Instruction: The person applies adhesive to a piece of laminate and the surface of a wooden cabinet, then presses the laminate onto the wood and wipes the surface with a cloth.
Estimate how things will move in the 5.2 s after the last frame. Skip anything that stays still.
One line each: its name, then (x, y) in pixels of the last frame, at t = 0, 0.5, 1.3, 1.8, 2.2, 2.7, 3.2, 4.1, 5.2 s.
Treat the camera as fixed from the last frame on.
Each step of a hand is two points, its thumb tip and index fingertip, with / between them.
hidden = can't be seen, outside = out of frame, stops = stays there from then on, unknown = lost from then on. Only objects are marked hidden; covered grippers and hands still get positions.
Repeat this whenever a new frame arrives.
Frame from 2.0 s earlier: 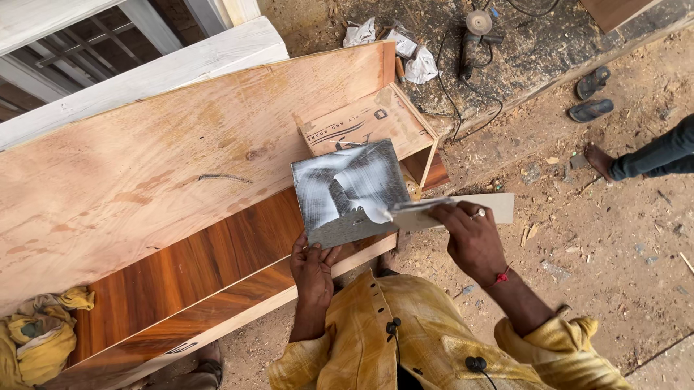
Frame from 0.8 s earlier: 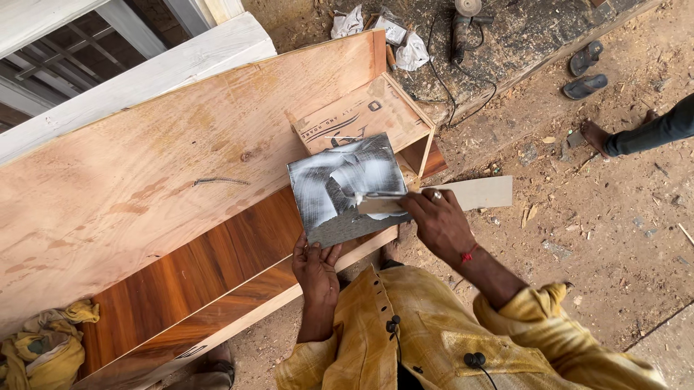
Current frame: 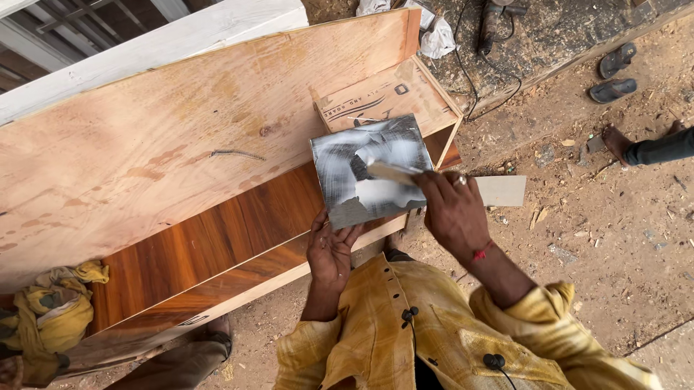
dark square laminate piece coated with white glue: (372, 171) (372, 170) (373, 170) (371, 180) (356, 179) (362, 185) (261, 219) (195, 279) (203, 260)
brown and grey glue spreader card: (399, 173) (343, 209) (403, 197) (416, 246) (368, 204) (424, 221) (446, 162) (284, 162) (311, 149)
left hand: (324, 224)/(329, 208) (292, 230)/(331, 207) (315, 217)/(330, 205) (321, 210)/(330, 208) (318, 212)/(326, 208) (312, 216)/(316, 216) (247, 287)/(252, 278) (181, 336)/(189, 327) (182, 317)/(191, 306)
right hand: (433, 196)/(419, 180) (374, 230)/(363, 211) (437, 210)/(412, 196) (451, 244)/(425, 235) (400, 188)/(374, 192) (456, 210)/(430, 215) (461, 173)/(447, 164) (291, 155)/(284, 167) (306, 143)/(321, 130)

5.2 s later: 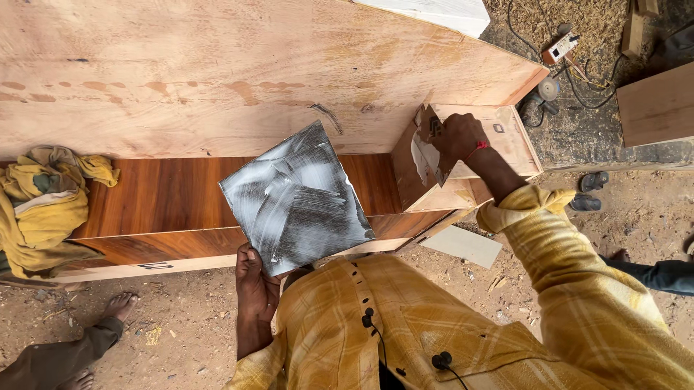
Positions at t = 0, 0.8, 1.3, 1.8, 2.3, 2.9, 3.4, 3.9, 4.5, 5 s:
dark square laminate piece coated with white glue: (296, 200) (358, 195) (383, 193) (390, 187) (323, 179) (228, 249) (219, 239) (227, 238) stops
brown and grey glue spreader card: (430, 147) (471, 166) (511, 201) (482, 205) (457, 240) (403, 125) (401, 193) (415, 134) (413, 170) (426, 143)
left hand: (250, 250)/(261, 242) (306, 220)/(314, 217) (328, 219)/(331, 217) (333, 226)/(335, 221) (282, 238)/(283, 231) (209, 319)/(213, 312) (205, 309)/(208, 304) stops
right hand: (432, 140)/(449, 135) (476, 186)/(473, 183) (527, 220)/(526, 207) (508, 219)/(503, 206) (487, 250)/(477, 237) (383, 157)/(390, 154) (404, 205)/(405, 193) (407, 161)/(412, 154) (418, 189)/(413, 176) (416, 172)/(417, 160)

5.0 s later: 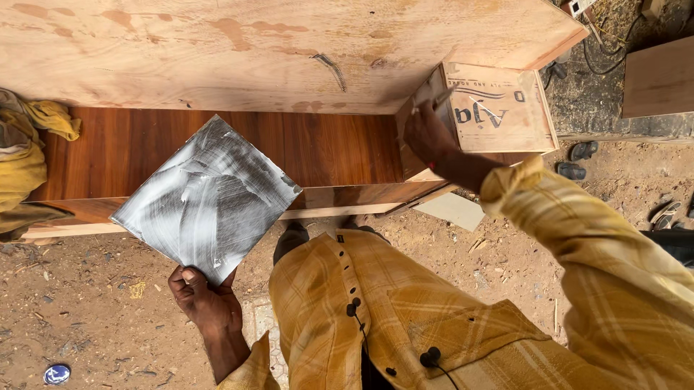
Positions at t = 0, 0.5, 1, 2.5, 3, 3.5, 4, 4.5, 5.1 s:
dark square laminate piece coated with white glue: (209, 200) (202, 199) (191, 214) (177, 232) (178, 234) (180, 226) (185, 221) (193, 213) (195, 205)
brown and grey glue spreader card: (436, 103) (394, 115) (400, 138) (406, 150) (436, 142) (412, 118) (421, 117) (432, 140) (404, 201)
left hand: (183, 272)/(189, 266) (181, 274)/(187, 267) (179, 292)/(183, 283) (184, 311)/(185, 302) (184, 310)/(187, 300) (184, 303)/(186, 291) (183, 300)/(186, 288) (188, 290)/(192, 280) (191, 284)/(193, 274)
right hand: (422, 135)/(424, 121) (398, 139)/(399, 125) (410, 125)/(406, 138) (417, 128)/(404, 139) (438, 114)/(431, 126) (407, 115)/(420, 107) (419, 115)/(430, 105) (432, 168)/(426, 150) (447, 207)/(427, 195)

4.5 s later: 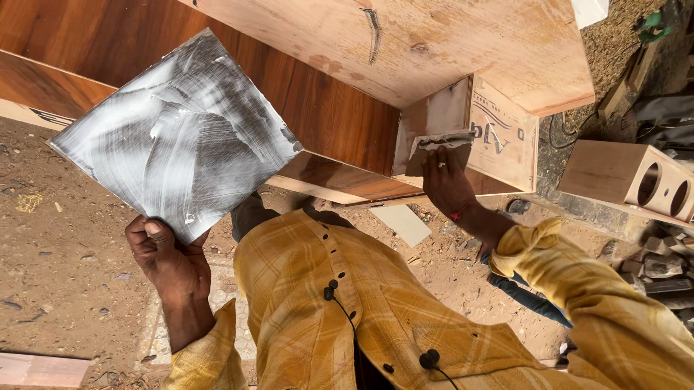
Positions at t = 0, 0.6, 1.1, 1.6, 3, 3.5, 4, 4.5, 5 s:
dark square laminate piece coated with white glue: (181, 138) (187, 130) (192, 130) (182, 139) (81, 195) (89, 199) (79, 201) (81, 207) (72, 201)
brown and grey glue spreader card: (438, 149) (394, 199) (461, 164) (400, 164) (382, 127) (377, 129) (375, 114) (390, 114) (369, 108)
left hand: (149, 225)/(153, 215) (154, 218)/(157, 209) (158, 217)/(161, 208) (151, 234)/(153, 224) (84, 290)/(86, 287) (95, 295)/(99, 287) (92, 299)/(98, 291) (96, 303)/(101, 293) (89, 301)/(93, 290)
right hand: (430, 176)/(429, 157) (433, 215)/(418, 199) (478, 175)/(485, 165) (422, 141)/(403, 146) (393, 109)/(380, 112) (405, 115)/(393, 120) (383, 98)/(369, 107) (404, 88)/(391, 94) (382, 85)/(369, 94)

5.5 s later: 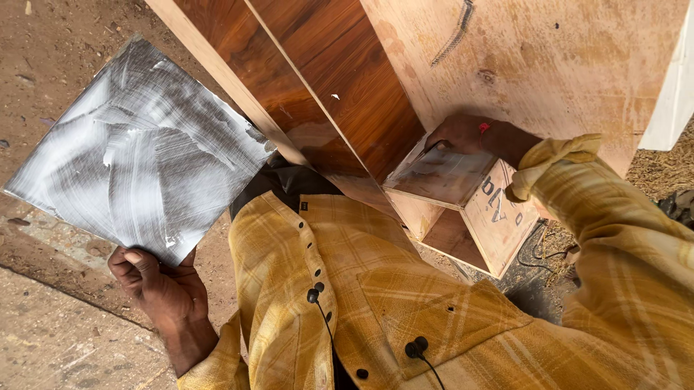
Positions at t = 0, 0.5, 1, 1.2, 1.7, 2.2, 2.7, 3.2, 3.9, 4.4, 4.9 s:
dark square laminate piece coated with white glue: (142, 154) (150, 138) (150, 132) (156, 130) (186, 131) (213, 129) (246, 130) (245, 133) (263, 142) (250, 131) (258, 134)
brown and grey glue spreader card: (410, 159) (426, 122) (426, 142) (403, 179) (453, 149) (455, 219) (494, 152) (471, 251) (504, 149) (490, 214) (505, 148)
left hand: (125, 251)/(131, 241) (125, 233)/(135, 225) (129, 231)/(135, 224) (134, 230)/(141, 220) (149, 220)/(155, 218) (161, 213)/(169, 205) (188, 204)/(194, 199) (191, 201)/(197, 197) (203, 204)/(208, 198) (195, 195)/(200, 191) (201, 190)/(208, 186)
right hand: (440, 149)/(426, 148) (453, 127)/(446, 121) (438, 153)/(441, 150) (417, 188)/(421, 184) (462, 157)/(469, 158) (441, 234)/(443, 231) (474, 158)/(479, 158) (464, 258)/(464, 250) (467, 156)/(472, 155) (463, 228)/(466, 224) (487, 169)/(493, 164)

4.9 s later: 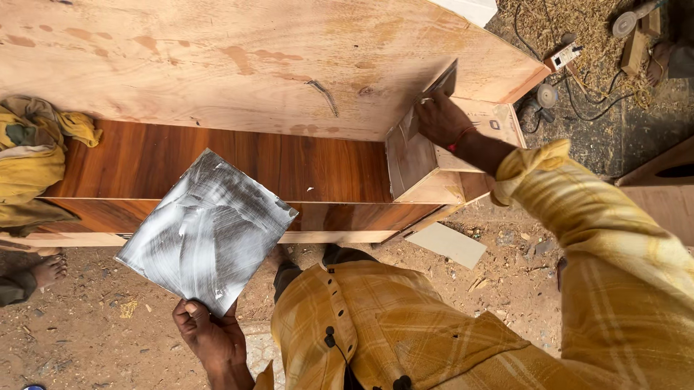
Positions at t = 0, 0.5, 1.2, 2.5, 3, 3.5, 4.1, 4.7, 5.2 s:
dark square laminate piece coated with white glue: (208, 233) (209, 230) (240, 216) (299, 194) (360, 188) (375, 180) (371, 164) (342, 161) (340, 192)
brown and grey glue spreader card: (434, 95) (408, 94) (427, 194) (437, 238) (422, 267) (506, 231) (427, 239) (473, 249) (480, 247)
left hand: (187, 304)/(192, 297) (184, 301)/(190, 293) (200, 280)/(206, 273) (235, 233)/(244, 226) (286, 227)/(295, 224) (300, 215)/(306, 209) (302, 203)/(308, 195) (274, 206)/(280, 201) (274, 231)/(279, 225)
right hand: (430, 125)/(435, 116) (388, 121)/(392, 117) (403, 220)/(408, 213) (460, 259)/(457, 253) (441, 288)/(440, 277) (525, 251)/(528, 239) (451, 260)/(449, 242) (470, 266)/(472, 260) (481, 263)/(483, 256)

